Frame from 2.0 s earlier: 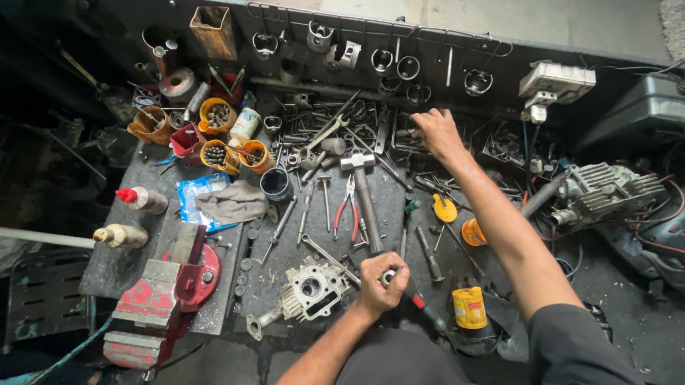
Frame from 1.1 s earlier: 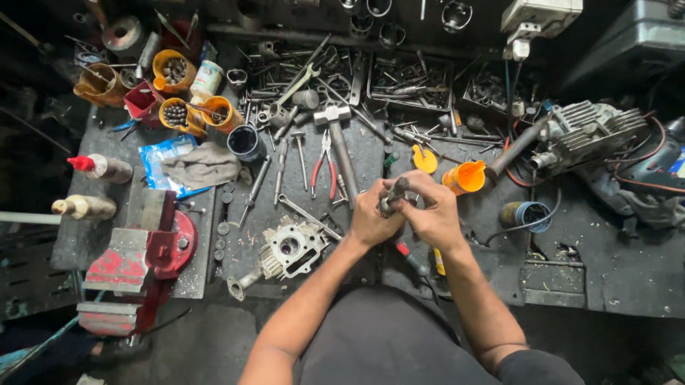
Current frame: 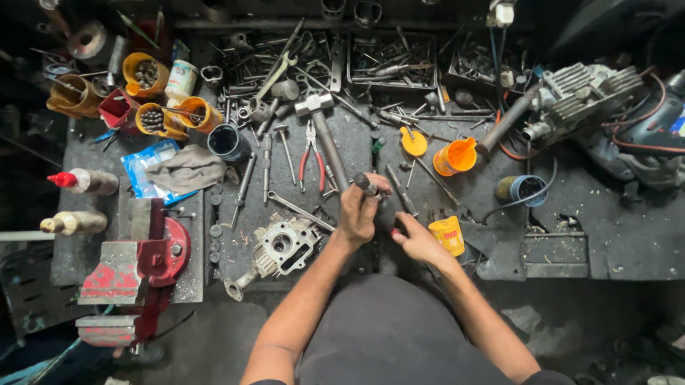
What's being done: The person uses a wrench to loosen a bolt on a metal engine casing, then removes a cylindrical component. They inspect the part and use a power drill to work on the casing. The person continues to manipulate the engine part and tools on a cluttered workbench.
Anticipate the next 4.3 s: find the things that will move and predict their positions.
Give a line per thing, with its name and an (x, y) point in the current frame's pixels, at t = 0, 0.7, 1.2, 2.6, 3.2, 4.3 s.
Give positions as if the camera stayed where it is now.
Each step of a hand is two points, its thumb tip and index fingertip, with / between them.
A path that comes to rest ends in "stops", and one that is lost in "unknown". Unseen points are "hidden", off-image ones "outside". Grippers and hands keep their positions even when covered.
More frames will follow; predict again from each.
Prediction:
cylindrical grinding bit: (364, 183) (360, 198) (360, 199) (356, 206) (363, 195) (375, 184)
thin steel pin: (411, 173) (411, 173) (411, 173) (411, 173) hidden (397, 217)
left hand: (374, 192)/(383, 187) (369, 206)/(373, 199) (369, 207)/(371, 197) (364, 212)/(364, 200) (367, 202)/(369, 191) (361, 206)/(378, 177)
right hand: (392, 233)/(394, 215) (394, 238)/(390, 216) (393, 237)/(389, 217) (393, 233)/(389, 214) (407, 167)/(412, 159) (392, 191)/(396, 187)

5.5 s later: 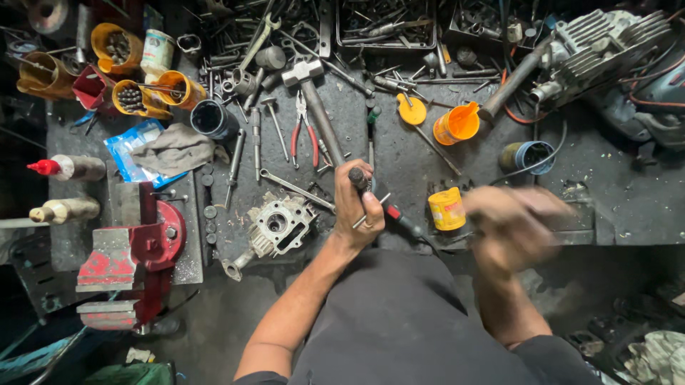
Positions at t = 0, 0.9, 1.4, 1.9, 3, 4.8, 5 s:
thick steel socket rod: hidden (477, 233) (387, 184) (401, 190) hidden (541, 230) (512, 220)
right hand: (493, 220)/(503, 202) (506, 224)/(480, 219) (386, 205)/(387, 197) (391, 198)/(389, 193) (399, 215)/(400, 205) (544, 232)/(514, 239) (423, 238)/(420, 240)

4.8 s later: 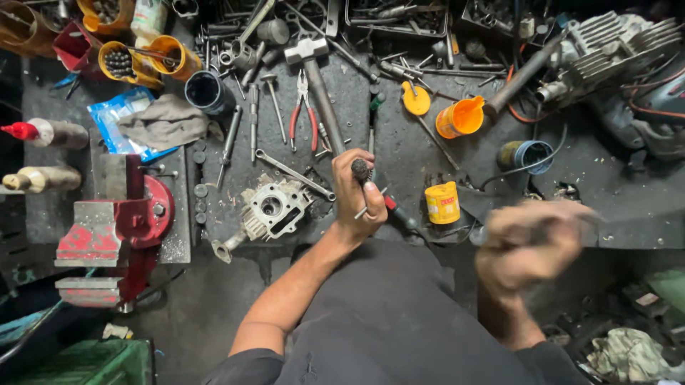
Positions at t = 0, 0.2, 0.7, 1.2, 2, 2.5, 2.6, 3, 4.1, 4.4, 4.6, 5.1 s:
dark green power drill: (374, 197) (374, 196) (374, 197) (370, 201) (370, 195) (380, 195) (379, 195) (378, 200) (376, 201) (376, 199) (373, 194) (374, 177)
cylindrical grinding bit: (361, 167) (362, 167) (362, 165) (359, 168) (368, 165) (372, 163) (369, 166) (369, 170) (365, 171) (359, 173) (361, 169) (368, 144)
thin steel pin: (370, 204) (371, 203) (369, 203) (356, 205) (362, 204) (378, 199) (376, 201) (376, 203) (374, 204) (369, 207) (365, 205) (392, 136)
thick steel socket rod: (541, 230) (511, 218) (451, 193) (406, 174) (411, 210) (602, 289) (568, 275) (574, 261) (566, 261) (408, 173) (393, 123) (393, 123)
left hand: (370, 182)/(365, 162) (371, 180)/(366, 160) (372, 178)/(367, 158) (376, 191)/(366, 161) (382, 203)/(370, 155) (380, 180)/(371, 154) (378, 182)/(368, 156) (377, 185)/(369, 162) (375, 184)/(368, 163) (371, 185)/(364, 167) (374, 183)/(365, 162) (400, 184)/(370, 140)
right hand: (543, 232)/(512, 236) (422, 231)/(417, 232) (416, 230)/(424, 236) (379, 196)/(382, 193) (389, 195)/(388, 198) (560, 250)/(556, 242) (450, 224)/(449, 219) (540, 250)/(510, 245) (478, 247)/(465, 240) (404, 187)/(412, 178) (398, 170)/(412, 146) (404, 129)/(409, 149)

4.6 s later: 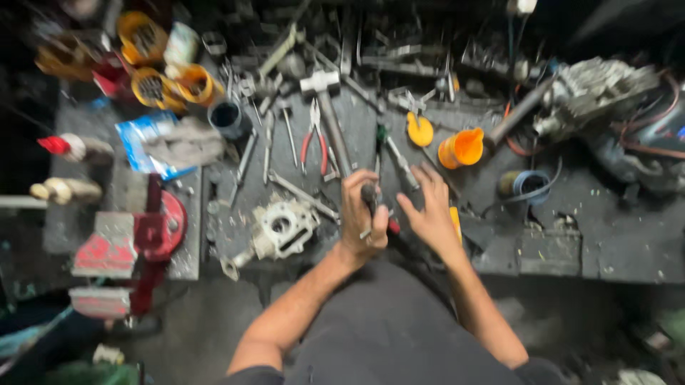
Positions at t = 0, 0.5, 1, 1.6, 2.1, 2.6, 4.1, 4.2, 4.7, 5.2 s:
dark green power drill: (380, 217) (381, 201) (376, 194) (377, 194) (363, 224) (392, 224) (423, 201) (419, 174) (228, 169) (332, 292)
cylindrical grinding bit: (369, 194) (376, 170) (377, 159) (396, 93) (284, 114) (272, 153) (319, 204) (319, 205) (259, 229) (270, 234)
thin steel pin: (372, 228) (397, 164) hidden hidden hidden hidden hidden hidden hidden hidden
silver engine cylinder head with intake pipe: (283, 228) (283, 228) (283, 228) (283, 228) (283, 228) (283, 228) (302, 214) (304, 214) (309, 213) (303, 211)
left hand: (381, 207)/(373, 187) (406, 209)/(379, 167) (386, 189)/(376, 162) (388, 167)/(385, 159) (319, 171)/(346, 168) (353, 209)/(352, 192) (216, 198)/(248, 196) (219, 199)/(248, 199) (223, 199)/(245, 203) (225, 204)/(243, 205)
right hand: (403, 196)/(416, 174) (409, 159)/(414, 177) (397, 132)/(383, 133) (389, 248)/(394, 221) (380, 280)/(383, 218) (413, 267)/(405, 248) (467, 239)/(451, 207) (467, 200)/(443, 173) (259, 146)/(245, 125) (395, 321)/(330, 266)

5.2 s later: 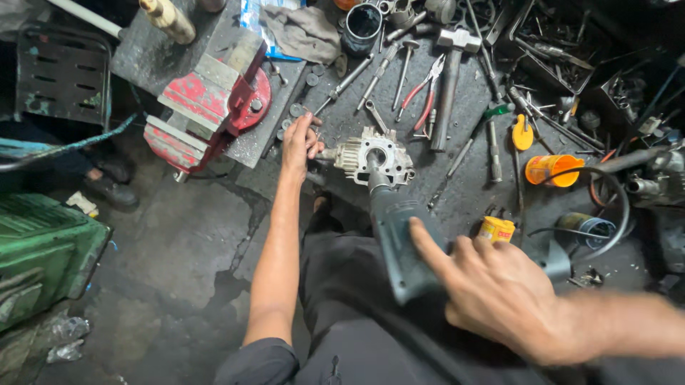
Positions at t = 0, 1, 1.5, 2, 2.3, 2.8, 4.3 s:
dark green power drill: (409, 241) (388, 53) (376, 240) (465, 202) (454, 92) (323, 121) (359, 65)
right hand: (461, 292)/(421, 217) (442, 37)/(419, 16) (409, 272)/(370, 214) (513, 241)/(478, 172) (519, 110)/(488, 83) (348, 108)/(358, 91) (408, 83)/(407, 72)

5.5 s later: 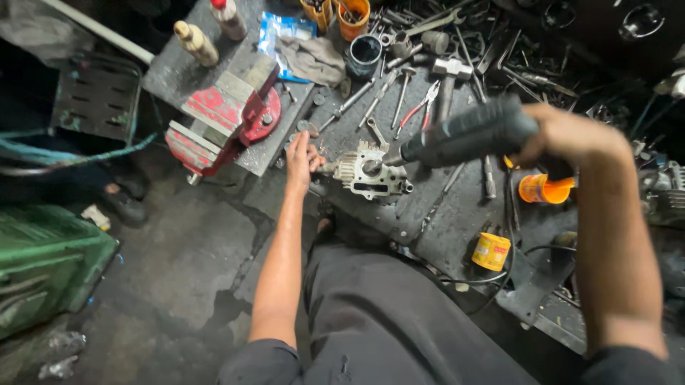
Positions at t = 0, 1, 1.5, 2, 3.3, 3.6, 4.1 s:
dark green power drill: (469, 134) (391, 227) (470, 153) (353, 90) (472, 148) (407, 77) (392, 155)
right hand: (516, 162)/(496, 139) (432, 264)/(393, 203) (518, 186)/(499, 156) (372, 86)/(389, 89) (524, 182)/(503, 160) (457, 93)/(448, 90) (339, 218)/(347, 196)

